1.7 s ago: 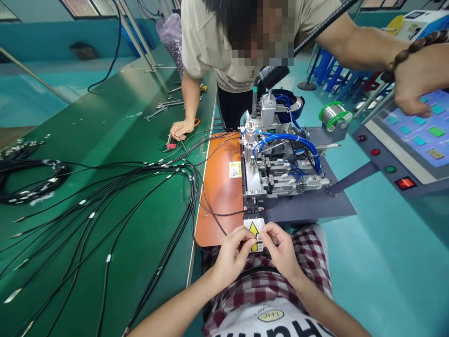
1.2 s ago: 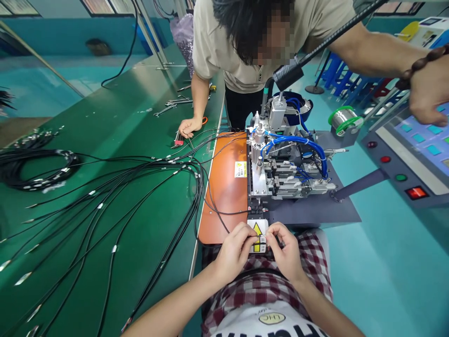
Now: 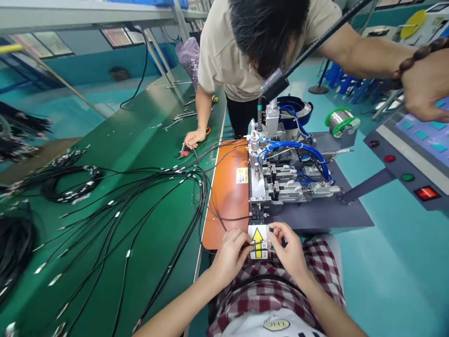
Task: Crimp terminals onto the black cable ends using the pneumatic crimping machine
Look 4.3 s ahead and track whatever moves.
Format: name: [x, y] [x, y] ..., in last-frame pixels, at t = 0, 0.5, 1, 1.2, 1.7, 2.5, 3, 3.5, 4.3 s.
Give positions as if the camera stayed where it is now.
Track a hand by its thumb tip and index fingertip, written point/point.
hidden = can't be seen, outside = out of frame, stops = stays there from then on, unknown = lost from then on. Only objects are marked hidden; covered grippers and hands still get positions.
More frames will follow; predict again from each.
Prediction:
black cable with stripped end: hidden hidden [178, 255] [175, 251] [204, 235] [217, 230] [218, 232] [218, 229] [218, 225]
left hand: [252, 245]/[252, 244] [218, 289]/[215, 253] [173, 270]/[168, 276] [170, 267]/[175, 262] [245, 242]/[244, 239] [263, 248]/[268, 246] [266, 249]/[270, 244] [265, 248]/[269, 240] [261, 234]/[261, 238]
right hand: [271, 233]/[271, 229] [275, 237]/[276, 229] [272, 238]/[273, 229] [272, 238]/[273, 229] [260, 254]/[260, 237] [271, 246]/[269, 243] [272, 247]/[275, 245] [268, 246]/[268, 245] [263, 244]/[265, 248]

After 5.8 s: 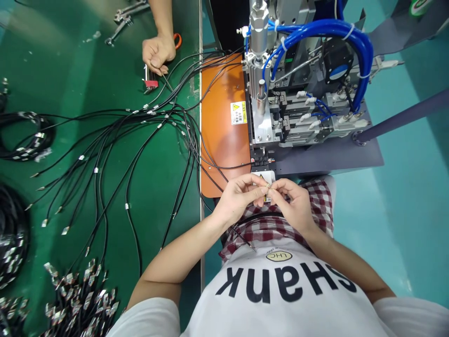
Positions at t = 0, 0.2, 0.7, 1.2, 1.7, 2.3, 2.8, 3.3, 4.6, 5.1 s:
black cable with stripped end: [208, 176] [209, 176] [210, 175] [212, 177] [213, 180] [213, 181] [214, 181] [214, 181] [206, 183] [203, 183]

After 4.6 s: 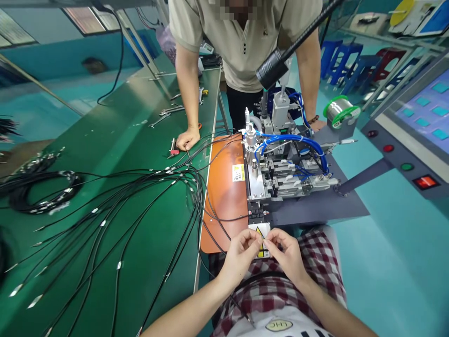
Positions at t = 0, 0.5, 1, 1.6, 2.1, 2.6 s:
black cable with stripped end: [211, 237] [208, 237] [212, 216] [214, 222] [206, 230] [216, 228]
left hand: [263, 238]/[261, 244] [264, 239]/[261, 244] [238, 237]/[243, 239] [236, 243]/[240, 243] [231, 250]/[236, 250] [237, 247]/[240, 247]
right hand: [266, 241]/[267, 246] [265, 242]/[267, 247] [283, 227]/[281, 226] [272, 215]/[272, 220] [294, 251]/[296, 252] [298, 252]/[299, 253]

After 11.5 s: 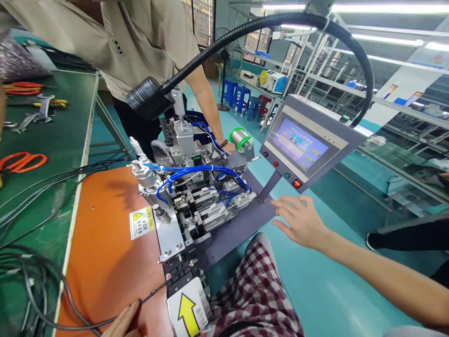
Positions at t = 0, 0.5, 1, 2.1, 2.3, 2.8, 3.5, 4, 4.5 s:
black cable with stripped end: hidden outside [68, 323] outside outside outside outside outside outside
right hand: [275, 223]/[278, 217] [254, 295]/[256, 290] [241, 321]/[240, 318] [180, 329]/[178, 327] [181, 326]/[182, 322] [180, 321]/[183, 320] [189, 306]/[186, 308] [184, 310]/[186, 313] [187, 266]/[193, 268]

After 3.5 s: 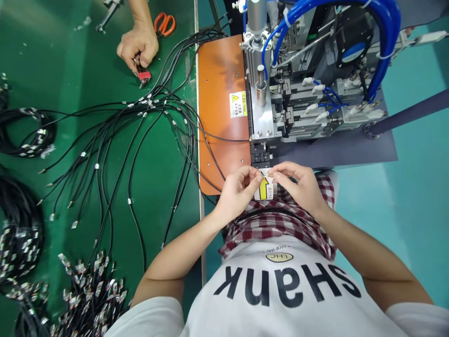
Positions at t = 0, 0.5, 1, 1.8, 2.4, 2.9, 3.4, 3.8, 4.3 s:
black cable with stripped end: [208, 182] [209, 178] [202, 161] [206, 156] stops
left hand: [267, 177]/[263, 181] [267, 178]/[263, 180] [254, 157]/[259, 156] [252, 157]/[263, 153] stops
right hand: [273, 175]/[269, 175] [268, 176]/[268, 178] [272, 149]/[275, 154] [272, 149]/[274, 154] [271, 149]/[274, 154] [275, 149]/[276, 152] [270, 147]/[274, 153] [273, 145]/[272, 149] [271, 146]/[274, 152]

